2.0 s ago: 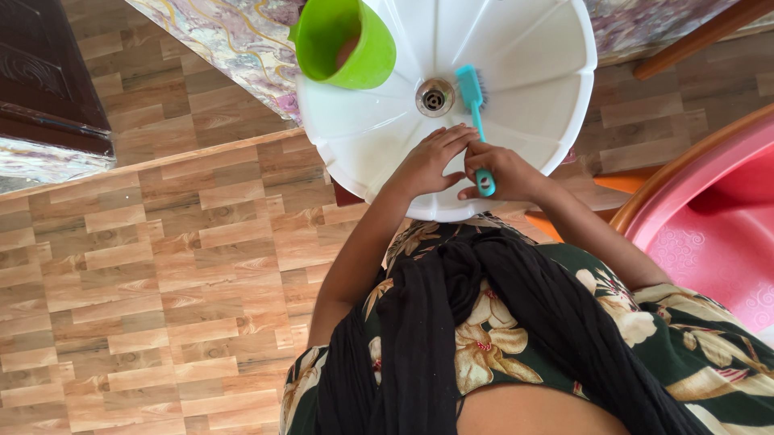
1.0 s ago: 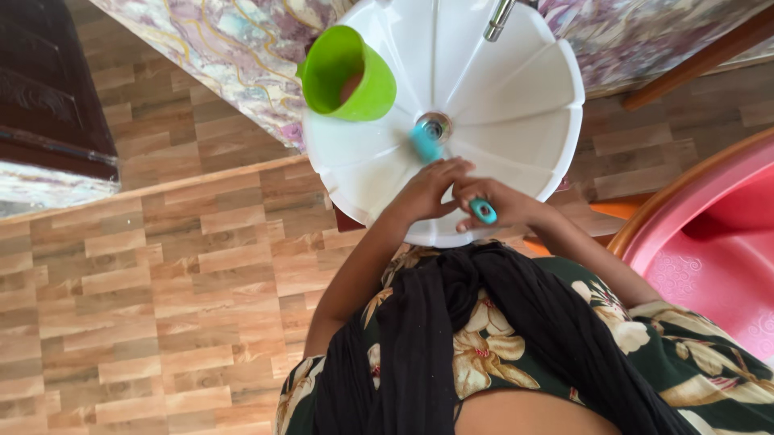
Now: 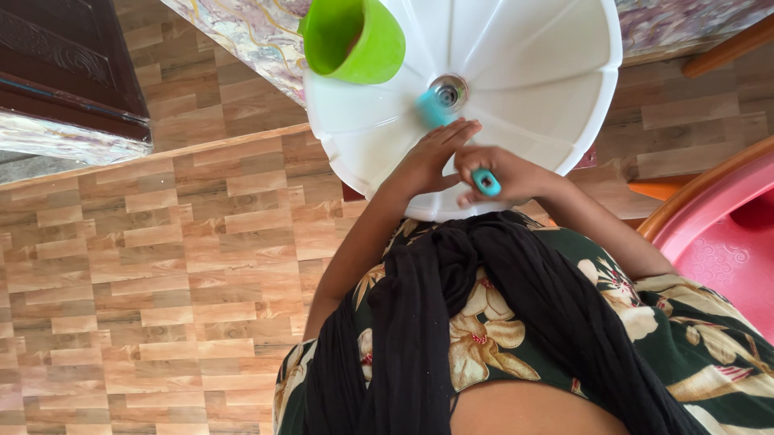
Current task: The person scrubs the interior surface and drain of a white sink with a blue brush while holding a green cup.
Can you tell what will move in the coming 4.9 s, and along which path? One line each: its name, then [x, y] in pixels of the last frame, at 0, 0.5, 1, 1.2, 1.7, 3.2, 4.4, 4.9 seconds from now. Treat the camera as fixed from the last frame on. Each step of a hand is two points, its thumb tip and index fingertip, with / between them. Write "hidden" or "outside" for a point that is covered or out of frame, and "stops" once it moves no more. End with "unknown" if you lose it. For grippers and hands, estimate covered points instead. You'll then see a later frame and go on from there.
blue scrub brush: [457, 141] [445, 169] [450, 143] [466, 139] [436, 167] [464, 137] [461, 145] [443, 173]
left hand: [461, 177]/[476, 125] [458, 181]/[480, 139] [458, 179]/[475, 138] [455, 182]/[472, 133] [450, 178]/[472, 132] [454, 180]/[470, 130] [456, 181]/[470, 130] [445, 181]/[468, 131]
right hand: [461, 206]/[484, 185] [476, 224]/[492, 199] [462, 210]/[482, 188] [455, 211]/[468, 193] [470, 223]/[480, 201] [469, 211]/[492, 183] [473, 209]/[495, 183] [485, 231]/[491, 208]

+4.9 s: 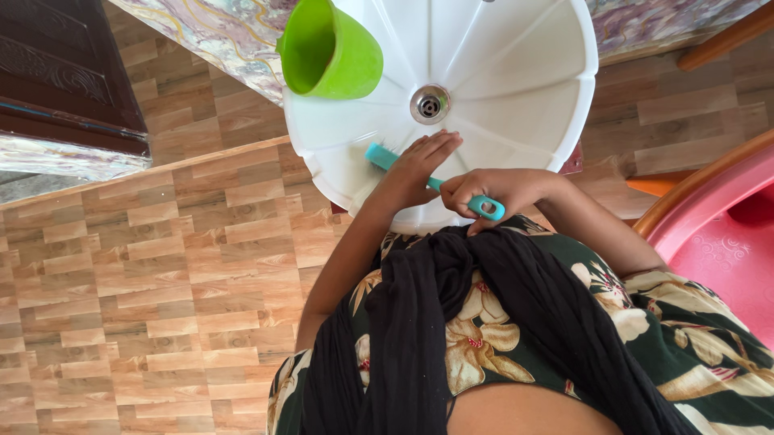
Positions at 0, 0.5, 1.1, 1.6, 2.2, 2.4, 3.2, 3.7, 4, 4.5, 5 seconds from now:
blue scrub brush: [433, 182] [443, 148] [452, 152] [428, 185] [464, 125] [433, 182] [437, 178] [445, 157] [437, 174] [439, 163] [468, 122]
left hand: [439, 188]/[459, 138] [446, 187]/[457, 137] [444, 184]/[453, 134] [443, 188]/[463, 151] [447, 189]/[458, 139] [437, 190]/[459, 139] [441, 187]/[458, 135] [447, 192]/[459, 138] [443, 188]/[453, 127] [449, 185]/[460, 127] [460, 191]/[476, 132]
right hand: [477, 239]/[483, 215] [461, 217]/[480, 187] [463, 222]/[483, 196] [478, 240]/[485, 215] [460, 203]/[476, 181] [476, 240]/[484, 215] [481, 237]/[485, 207] [475, 224]/[488, 192] [484, 235]/[486, 202] [482, 222]/[488, 190] [473, 198]/[501, 174]

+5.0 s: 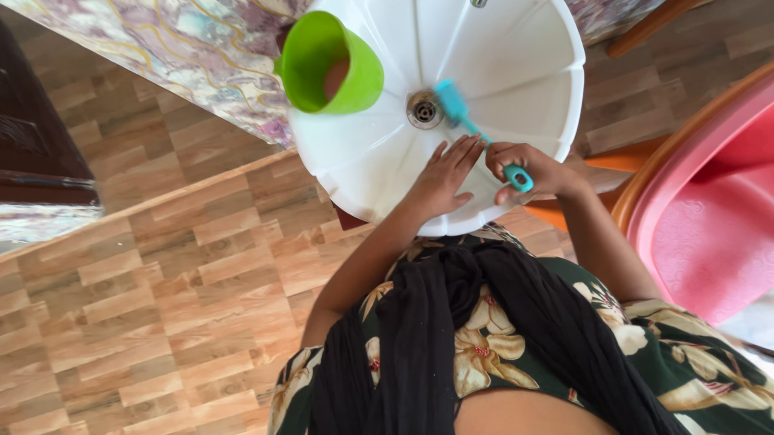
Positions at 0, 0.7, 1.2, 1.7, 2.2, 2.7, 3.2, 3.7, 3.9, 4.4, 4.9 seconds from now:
blue scrub brush: [479, 134] [491, 138] [503, 131] [484, 164] [478, 192] [484, 174] [493, 139] [507, 121] [481, 186] [475, 178] [487, 177]
left hand: [469, 198]/[481, 142] [473, 193]/[486, 138] [479, 196]/[490, 139] [472, 192]/[479, 136] [463, 194]/[478, 138] [470, 191]/[478, 136] [471, 194]/[478, 137] [470, 196]/[477, 138] [468, 196]/[477, 139] [470, 191]/[478, 143] [475, 186]/[478, 168]
right hand: [495, 205]/[514, 179] [510, 203]/[530, 175] [511, 206]/[530, 177] [513, 231]/[522, 198] [542, 235]/[535, 208] [534, 225]/[533, 195] [515, 210]/[531, 185] [524, 198]/[536, 173] [540, 232]/[536, 208] [545, 228]/[528, 202] [560, 228]/[517, 213]

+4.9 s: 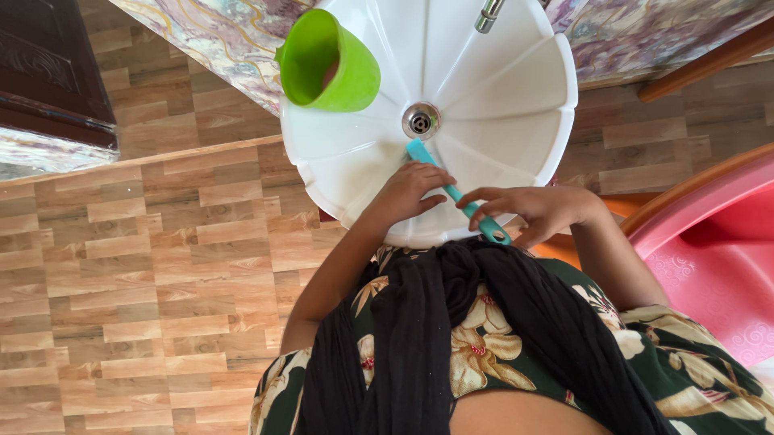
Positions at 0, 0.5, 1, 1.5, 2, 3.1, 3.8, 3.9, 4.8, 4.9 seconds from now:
blue scrub brush: [455, 193] [436, 193] [498, 147] [492, 153] [455, 184] [494, 131] [460, 177] [492, 133] [495, 129] [470, 153]
left hand: [445, 200]/[451, 183] [436, 190]/[435, 190] [438, 188]/[446, 164] [439, 188]/[444, 153] [443, 206]/[447, 154] [450, 218]/[451, 154] stops
right hand: [510, 254]/[472, 233] [447, 231]/[449, 203] [520, 172]/[524, 152] [516, 175]/[518, 158] [485, 196]/[481, 180] [515, 155]/[520, 142] [492, 182]/[493, 171] [514, 158]/[520, 148] [518, 153]/[527, 144] [494, 175]/[499, 160]

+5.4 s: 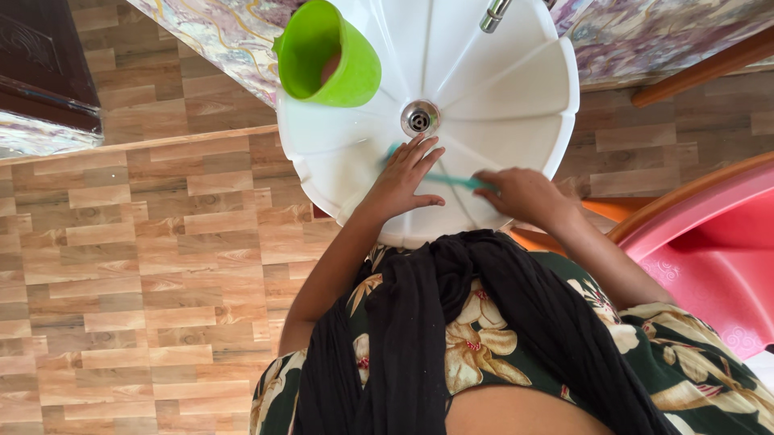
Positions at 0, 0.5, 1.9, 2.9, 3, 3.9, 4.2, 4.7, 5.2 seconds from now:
blue scrub brush: [447, 180] [441, 190] [443, 184] [462, 165] [497, 124] [486, 131] [431, 199] [438, 190] [443, 180]
left hand: [445, 204]/[441, 150] [445, 205]/[442, 150] [444, 201]/[439, 148] [445, 196]/[437, 148] [444, 197]/[436, 150] [444, 192]/[438, 150] stops
right hand: [479, 192]/[480, 181] [480, 190]/[479, 180] [479, 192]/[477, 177] [495, 175]/[494, 162] [516, 152]/[521, 139] [508, 160]/[516, 147] [467, 208]/[462, 193] [474, 202]/[468, 183] [482, 193]/[477, 176]

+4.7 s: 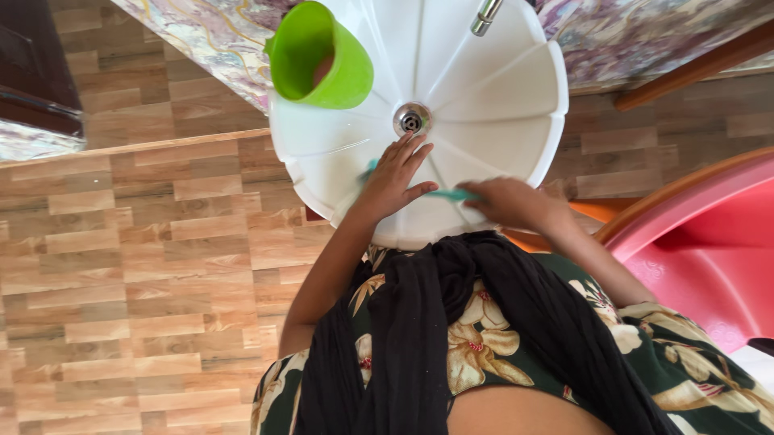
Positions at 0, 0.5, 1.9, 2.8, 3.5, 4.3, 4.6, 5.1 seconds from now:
blue scrub brush: [433, 192] [438, 182] [434, 187] [440, 196] [480, 134] [487, 126] [448, 168] [471, 147]
left hand: [437, 187]/[428, 146] [436, 188]/[427, 150] [437, 190]/[430, 151] [436, 182]/[427, 144] [446, 191]/[444, 152] [456, 208]/[461, 160] [452, 216]/[457, 166] [451, 213]/[451, 165]
right hand: [469, 203]/[463, 185] [477, 194]/[471, 177] [471, 198]/[463, 178] [479, 202]/[469, 184] [493, 164]/[506, 140] [486, 167]/[503, 144] [475, 196]/[472, 169] [499, 186]/[497, 155]

